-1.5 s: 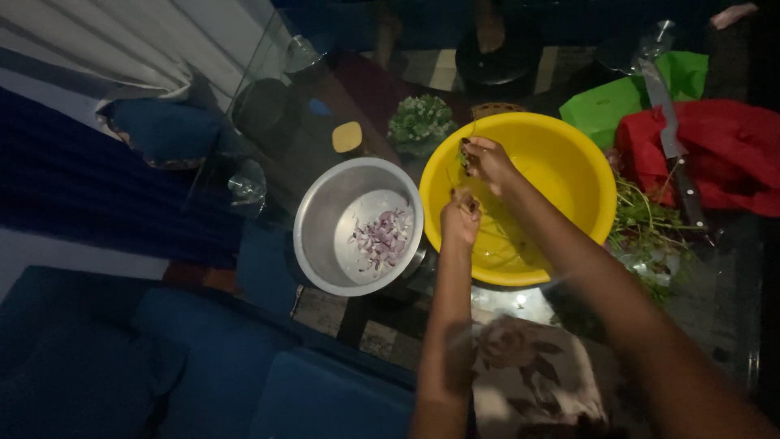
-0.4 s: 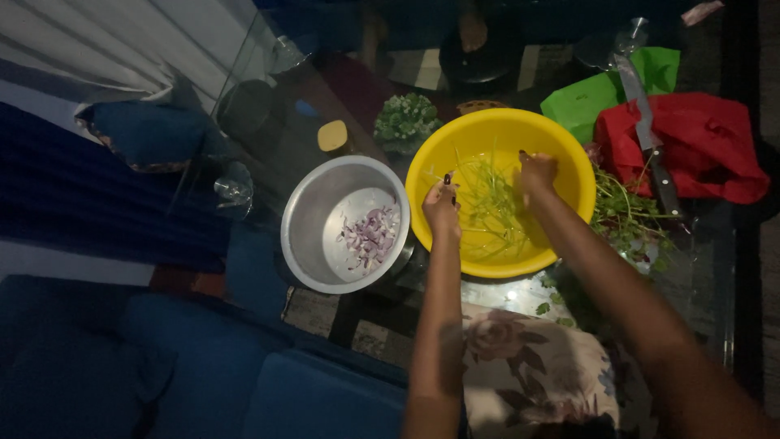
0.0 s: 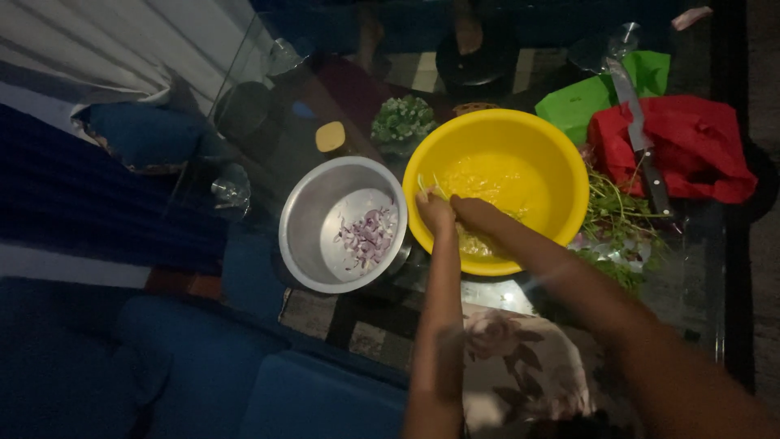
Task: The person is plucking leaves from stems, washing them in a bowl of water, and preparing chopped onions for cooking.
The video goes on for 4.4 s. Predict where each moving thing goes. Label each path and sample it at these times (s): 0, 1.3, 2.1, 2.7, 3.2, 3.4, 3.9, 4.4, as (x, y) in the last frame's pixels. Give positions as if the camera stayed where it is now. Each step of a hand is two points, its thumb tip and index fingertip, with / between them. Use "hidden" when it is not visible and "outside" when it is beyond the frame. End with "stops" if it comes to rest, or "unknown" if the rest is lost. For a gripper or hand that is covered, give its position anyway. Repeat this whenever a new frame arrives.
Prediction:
bunch of green herb stems: (457, 210) (490, 174) (470, 190) (467, 191) (480, 188) (482, 186) (473, 201) (475, 209)
left hand: (431, 193)/(433, 188) (417, 189)/(424, 190) (444, 176)/(454, 167) (451, 175)/(457, 160) (474, 188)/(478, 175) (477, 188)/(482, 174) (461, 187)/(465, 179) (450, 195)/(452, 193)
right hand: (454, 207)/(457, 206) (504, 188)/(505, 188) (490, 199)/(479, 200) (486, 175)/(477, 161) (473, 150)/(467, 149) (481, 149)/(472, 148) (484, 177)/(478, 169) (479, 165)/(472, 178)

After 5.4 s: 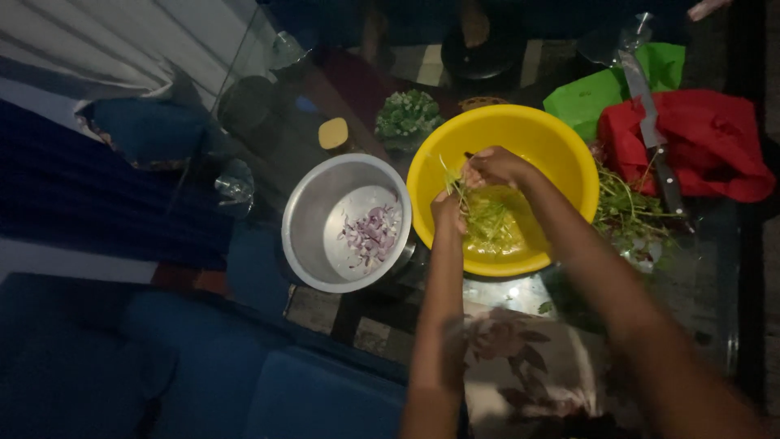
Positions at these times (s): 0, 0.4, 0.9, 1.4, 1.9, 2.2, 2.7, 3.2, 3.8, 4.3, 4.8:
bunch of green herb stems: (473, 200) (479, 195) (474, 193) (477, 194) (478, 194) (479, 194) (485, 192) (477, 198) (468, 186) (477, 185) (481, 183)
left hand: (457, 184)/(461, 180) (468, 184)/(471, 171) (466, 178)/(470, 169) (472, 185)/(474, 173) (475, 181)/(478, 177) (476, 183)/(481, 170) (483, 178)/(489, 169) (470, 181)/(471, 170) (465, 175)/(465, 170) (473, 175)/(471, 170) (479, 178)/(479, 173)
right hand: (470, 165)/(465, 170) (483, 161)/(479, 153) (476, 173)/(470, 162) (480, 169)/(473, 162) (476, 166)/(471, 165) (483, 162)/(477, 164) (492, 149)/(485, 153) (503, 148)/(499, 153) (471, 166)/(466, 168) (484, 157)/(474, 157) (493, 152)/(484, 156)

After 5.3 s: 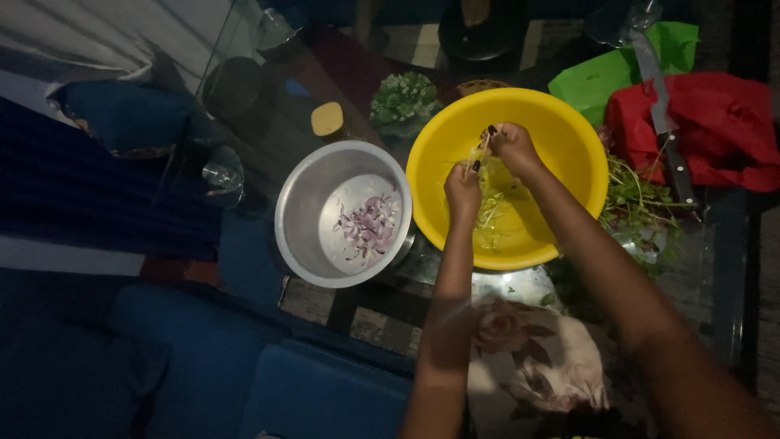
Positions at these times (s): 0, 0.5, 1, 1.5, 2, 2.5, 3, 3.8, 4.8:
bunch of green herb stems: (480, 176) (477, 186) (470, 198) (469, 203) (462, 215) (496, 163) (468, 187) (449, 183) (443, 187)
left hand: (472, 171)/(473, 169) (463, 162)/(469, 167) (445, 177)/(446, 170) (452, 170)/(457, 169) (426, 165)/(438, 167) (430, 161)/(417, 153) (452, 162)/(457, 155) (418, 163)/(437, 148) (431, 160)/(442, 168)
right hand: (491, 136)/(481, 134) (478, 148)/(473, 158) (472, 155)/(460, 167) (496, 141)/(512, 142) (456, 242)/(454, 226) (496, 162)/(489, 162) (474, 175)/(468, 187) (459, 212)/(455, 189) (501, 171)/(504, 169)

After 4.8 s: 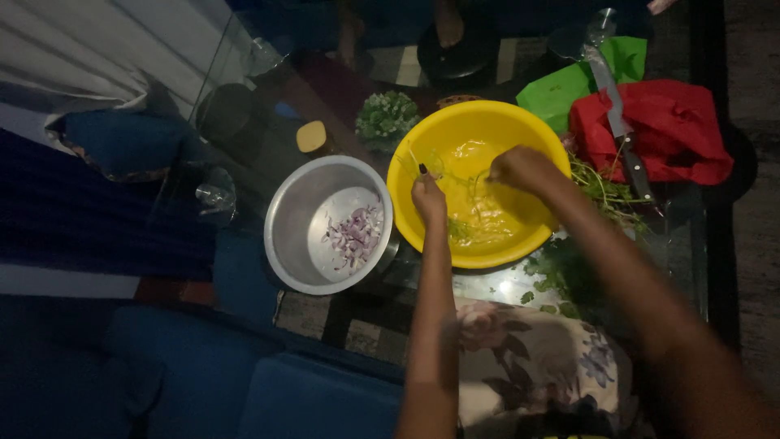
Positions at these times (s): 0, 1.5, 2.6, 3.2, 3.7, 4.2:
bunch of green herb stems: (436, 195) (461, 182) (456, 178) (439, 183) (456, 179) (465, 180)
left hand: (424, 169)/(435, 177) (467, 172)/(472, 174) (462, 167)/(465, 164) (440, 164)/(443, 163) (460, 171)/(463, 174) (471, 172)/(475, 173)
right hand: (492, 178)/(495, 175) (487, 156)/(476, 153) (560, 78)/(537, 91) (497, 147)/(499, 150) (475, 132)/(469, 106) (471, 120)/(458, 104)

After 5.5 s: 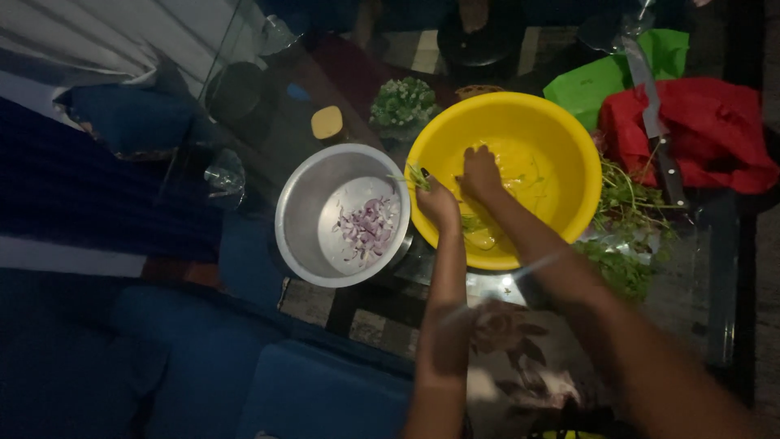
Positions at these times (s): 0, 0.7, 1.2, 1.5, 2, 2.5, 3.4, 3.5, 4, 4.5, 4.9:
bunch of green herb stems: (439, 199) (463, 187) (442, 190) (440, 190) (451, 178) (439, 188) (461, 182) (459, 182) (451, 181) (402, 153) (412, 172)
left hand: (429, 174)/(424, 171) (450, 159)/(457, 158) (435, 162)/(429, 166) (428, 172)/(420, 169) (440, 155)/(454, 150) (427, 164)/(431, 165) (464, 158)/(468, 158) (469, 158)/(471, 161) (455, 159)/(457, 161) (387, 123)/(397, 131) (394, 142)/(400, 144)
right hand: (458, 176)/(470, 158) (463, 169)/(461, 156) (531, 202)/(518, 187) (544, 220)/(540, 213) (481, 166)/(480, 161) (494, 171)/(494, 160) (478, 180)/(479, 177) (472, 181)/(476, 177) (479, 183)/(499, 181) (484, 179)/(491, 164) (484, 170)/(492, 167)

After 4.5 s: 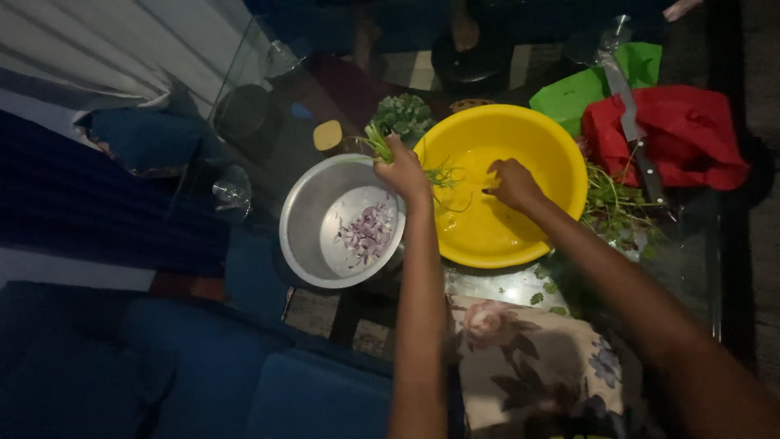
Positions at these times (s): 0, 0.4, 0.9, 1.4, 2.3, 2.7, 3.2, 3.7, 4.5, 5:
bunch of green herb stems: (405, 162) (415, 180) (476, 155) (429, 161) (469, 187) (467, 191) (461, 201) (438, 188) (446, 191) (474, 195)
left hand: (391, 133)/(400, 142) (397, 153)/(403, 154) (476, 132)/(488, 133) (414, 134)/(427, 134) (464, 184)/(468, 181) (484, 186)/(468, 179) (465, 188)/(478, 181) (428, 170)/(443, 176) (446, 176)/(462, 185) (479, 183)/(489, 194)
right hand: (484, 187)/(491, 173) (485, 179)/(492, 176) (489, 149)/(498, 148) (520, 164)/(523, 164) (487, 199)/(487, 194) (481, 215)/(482, 184) (477, 222)/(479, 180) (509, 200)/(512, 182) (487, 223)/(479, 223) (493, 229)/(482, 215)

